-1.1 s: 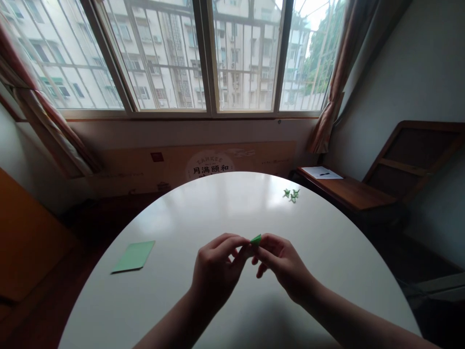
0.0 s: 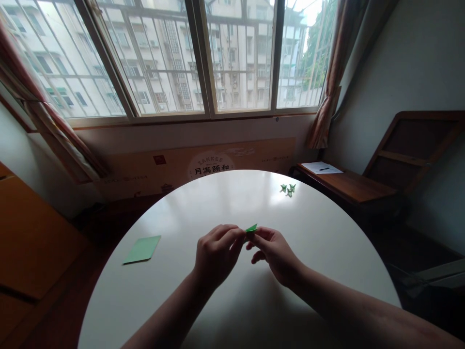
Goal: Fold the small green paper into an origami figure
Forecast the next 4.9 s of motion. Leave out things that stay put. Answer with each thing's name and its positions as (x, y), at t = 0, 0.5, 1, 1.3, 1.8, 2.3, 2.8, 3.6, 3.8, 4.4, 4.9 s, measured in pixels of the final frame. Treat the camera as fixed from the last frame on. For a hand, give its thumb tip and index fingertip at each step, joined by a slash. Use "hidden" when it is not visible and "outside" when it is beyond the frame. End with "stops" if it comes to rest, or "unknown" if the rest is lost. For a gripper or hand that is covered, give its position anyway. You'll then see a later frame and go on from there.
small folded green origami paper: (251, 231) (249, 236) (251, 242) (253, 241) (249, 242) (252, 238) (252, 239) (239, 231) (245, 237) (251, 233) (253, 236)
left hand: (244, 235)/(245, 237) (245, 240)/(248, 241) (248, 242)/(248, 241) (248, 247)/(249, 244) (250, 245)/(246, 244) (247, 243)/(248, 243) (246, 242)/(245, 239) (232, 235)/(234, 238) (235, 243)/(238, 245) (242, 240)/(246, 236) (244, 239)/(249, 236)
right hand: (246, 234)/(243, 238) (247, 239)/(244, 241) (249, 236)/(248, 248) (250, 233)/(246, 247) (246, 242)/(241, 246) (246, 244)/(247, 244) (246, 243)/(242, 244) (247, 243)/(252, 242) (243, 248)/(240, 244) (248, 240)/(243, 240) (247, 243)/(243, 244)

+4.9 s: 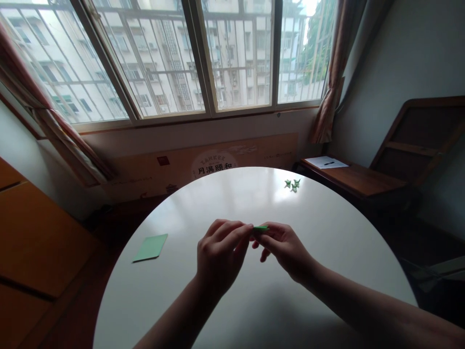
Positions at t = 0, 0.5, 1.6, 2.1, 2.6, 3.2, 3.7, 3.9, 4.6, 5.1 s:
left hand: (249, 232)/(255, 230) (249, 232)/(254, 230) (246, 230)/(248, 230) (258, 234)/(255, 235) (257, 232)/(256, 236) (260, 240)/(254, 237) (256, 240)/(252, 238) (253, 237)/(254, 236) (252, 237)/(257, 239) (249, 230)/(247, 231)

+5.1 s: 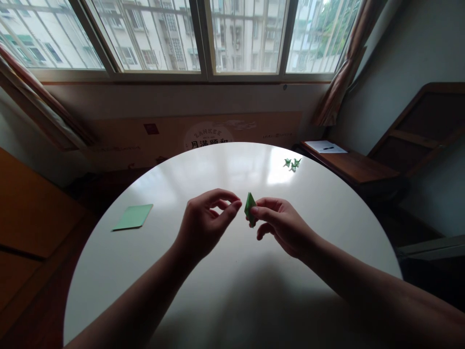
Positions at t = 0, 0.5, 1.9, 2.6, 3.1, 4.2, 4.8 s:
left hand: (242, 205)/(240, 206) (245, 213)/(248, 218) (252, 214)/(250, 223) (244, 205)/(244, 214) (249, 211)/(250, 216) (247, 214)/(248, 218) (247, 209)/(245, 214)

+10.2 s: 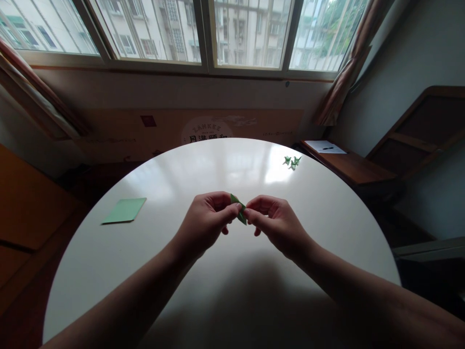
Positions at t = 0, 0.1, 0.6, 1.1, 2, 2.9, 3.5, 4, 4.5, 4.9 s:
small folded green origami paper: (239, 208) (242, 211) (241, 214) (245, 206) (245, 211) (239, 199) (250, 197) (247, 203) (248, 210) (246, 210)
left hand: (244, 208)/(241, 216) (246, 209)/(242, 218) (245, 206)/(242, 213) (246, 211)/(245, 217) (244, 215)/(240, 220) (237, 205)/(236, 208) (242, 208)/(248, 204) (246, 206)/(244, 209) (251, 214)/(244, 217) (249, 210)/(243, 215)
right hand: (241, 217)/(244, 217) (242, 214)/(245, 219) (243, 216)/(245, 222) (247, 211)/(249, 216) (244, 211)/(247, 215) (242, 207)/(238, 204) (248, 201)/(242, 203) (244, 208)/(241, 208) (242, 212)/(248, 217) (244, 210)/(244, 216)

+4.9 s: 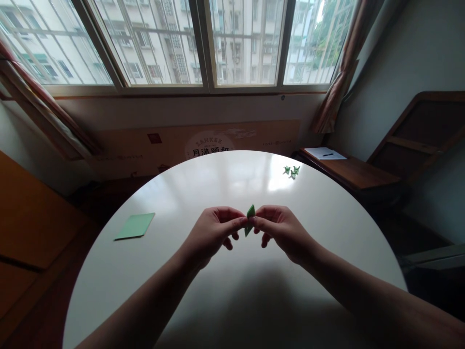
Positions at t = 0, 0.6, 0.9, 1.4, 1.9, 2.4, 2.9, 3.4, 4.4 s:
left hand: (252, 220)/(247, 225) (250, 226)/(246, 229) (252, 222)/(252, 231) (251, 222)/(252, 229) (247, 225)/(248, 232) (250, 225)/(250, 233) (253, 226)/(251, 235) (249, 226)/(248, 232) (249, 220)/(247, 224)

